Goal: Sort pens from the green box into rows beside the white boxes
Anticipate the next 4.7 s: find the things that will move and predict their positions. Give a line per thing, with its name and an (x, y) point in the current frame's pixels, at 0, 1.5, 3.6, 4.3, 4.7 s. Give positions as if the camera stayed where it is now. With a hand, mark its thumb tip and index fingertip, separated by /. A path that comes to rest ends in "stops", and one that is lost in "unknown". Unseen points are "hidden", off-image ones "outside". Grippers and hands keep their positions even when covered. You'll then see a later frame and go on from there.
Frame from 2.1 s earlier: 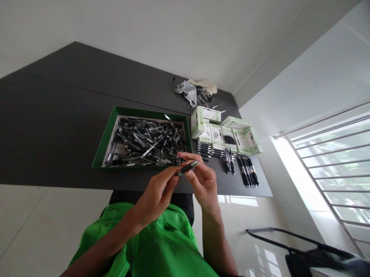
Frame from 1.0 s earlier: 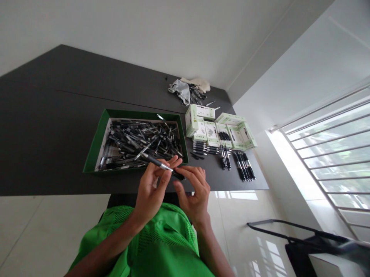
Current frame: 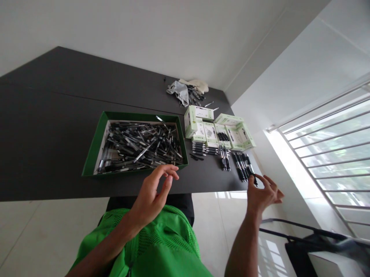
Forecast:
black pen with clear barrel: hidden hidden (224, 158) (200, 166) (173, 169)
left hand: (172, 176)/(177, 170) (156, 171)/(162, 172) (169, 266)/(175, 262) (182, 174)/(186, 159) (171, 172)/(175, 170)
right hand: (254, 177)/(254, 175) (216, 150)/(213, 146) (223, 162)/(224, 161) (199, 171)/(199, 171) (183, 174)/(182, 173)

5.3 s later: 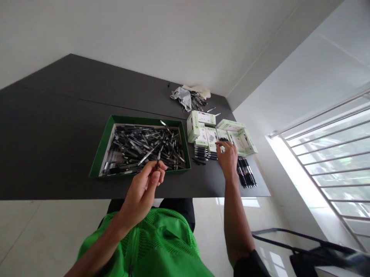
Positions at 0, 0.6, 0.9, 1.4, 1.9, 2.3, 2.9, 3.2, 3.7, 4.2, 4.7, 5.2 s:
black pen with clear barrel: (158, 160) (156, 159) (159, 163) (170, 167) (177, 176) (177, 176) (175, 173) (177, 175) (178, 176) (175, 175) (178, 173) (179, 174)
thin pen refill: hidden (216, 135) (216, 136) (206, 154) (192, 168) (186, 172) hidden hidden hidden hidden hidden hidden
black pen grip with silver tip: hidden hidden hidden hidden hidden hidden hidden hidden hidden (202, 159) (207, 158) (210, 175)
left hand: (160, 170)/(164, 170) (158, 170)/(163, 171) (160, 172)/(165, 171) (170, 174)/(174, 175) (175, 179)/(179, 182) (175, 179)/(180, 182) (172, 177)/(174, 184) (174, 178)/(175, 186) (176, 180)/(177, 187) (171, 178)/(174, 185) (174, 177)/(177, 179) (174, 177)/(177, 173)
right hand: (218, 146)/(215, 144) (212, 140)/(211, 142) (212, 140)/(211, 142) (205, 154)/(206, 156) (193, 166)/(191, 168) (187, 171)/(185, 172) (217, 164)/(214, 161) (247, 177)/(245, 173) (230, 171)/(227, 168) (205, 160)/(200, 157) (207, 160)/(206, 159) (211, 176)/(210, 174)

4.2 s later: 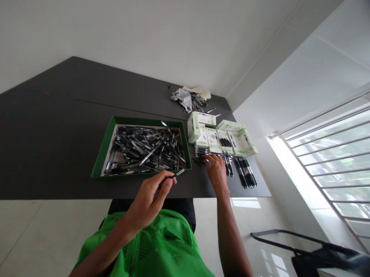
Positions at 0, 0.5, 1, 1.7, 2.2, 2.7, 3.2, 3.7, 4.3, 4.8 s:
black pen with clear barrel: (176, 175) (179, 173) (180, 174) (179, 177) (179, 179) (178, 180) (178, 181) (178, 182) (176, 179) (178, 182)
black pen grip with silver tip: (202, 159) (208, 158) (211, 175) (206, 175) (204, 178) (192, 180) (186, 180) stops
left hand: (173, 178)/(175, 185) (175, 177)/(178, 179) (175, 177)/(178, 173) (174, 179)/(177, 175) (173, 181)/(177, 177) stops
right hand: (206, 160)/(201, 157) (208, 160)/(206, 159) (211, 176)/(210, 174) (207, 176)/(205, 175) (206, 179)/(205, 179) (193, 181)/(190, 181) (187, 182)/(183, 181) (183, 180)/(190, 186) (186, 181)/(185, 178) (183, 181)/(186, 184)

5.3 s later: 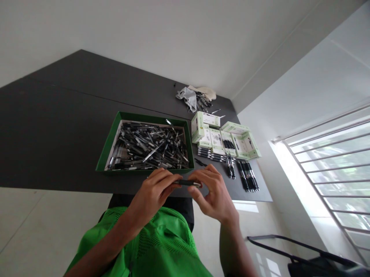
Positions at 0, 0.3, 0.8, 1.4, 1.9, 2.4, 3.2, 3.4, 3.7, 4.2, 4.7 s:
black pen with clear barrel: (182, 182) (181, 183) (181, 181) (180, 185) (185, 183) (247, 185) (246, 181) (246, 181) (250, 179) (248, 176) (247, 175)
black pen grip with silver tip: (188, 183) (186, 183) (187, 182) (175, 179) (183, 176) hidden hidden hidden hidden hidden hidden
left hand: (178, 183)/(184, 177) (178, 183)/(185, 178) (176, 180)/(181, 179) (180, 182)/(189, 187) (186, 183)/(192, 177) (144, 153)/(148, 146) (148, 154)/(153, 150) stops
right hand: (187, 183)/(190, 189) (188, 179)/(198, 195) (188, 183)/(192, 193) (182, 189)/(181, 186) (187, 194)/(185, 190) (247, 191)/(247, 189) (247, 188)/(247, 186) (246, 187)/(247, 186) (252, 185)/(252, 183) (252, 180)/(252, 179) (251, 180)/(251, 179)

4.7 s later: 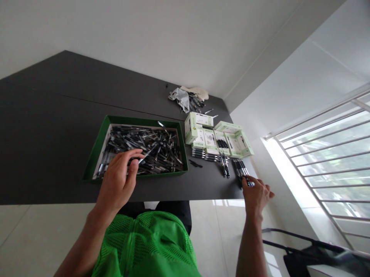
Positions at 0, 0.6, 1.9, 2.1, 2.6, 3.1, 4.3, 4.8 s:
left hand: (137, 160)/(143, 156) (141, 161)/(144, 156) (151, 149)/(155, 149) (148, 151)/(156, 153) (150, 154)/(156, 155) (151, 157)/(157, 154) (152, 154)/(156, 152) (150, 149)/(152, 149)
right hand: (245, 178)/(245, 177) (227, 172)/(222, 168) (199, 176)/(196, 172) (199, 177)/(195, 174) (199, 170)/(194, 170) (195, 170)/(189, 170) (193, 169)/(188, 168) (205, 169)/(200, 168)

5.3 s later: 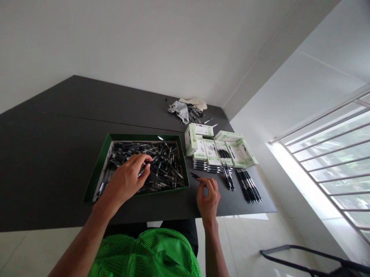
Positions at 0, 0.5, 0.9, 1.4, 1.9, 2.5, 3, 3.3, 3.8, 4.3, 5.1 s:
left hand: (148, 164)/(151, 161) (148, 163)/(152, 160) (146, 163)/(150, 155) (147, 165)/(150, 159) (148, 167)/(151, 159) (147, 164)/(151, 160) (148, 162)/(156, 159) (148, 166)/(153, 158) (149, 166)/(153, 159) (153, 153)/(160, 152) (139, 154)/(142, 162)
right hand: (202, 182)/(197, 181) (200, 184)/(193, 184) (200, 184)/(194, 184) (201, 184)/(194, 184) (201, 184)/(194, 184) (200, 184)/(194, 185) (200, 185)/(193, 185) (198, 185)/(192, 185) (199, 186)/(192, 186) (168, 156)/(160, 158) (159, 152)/(153, 148)

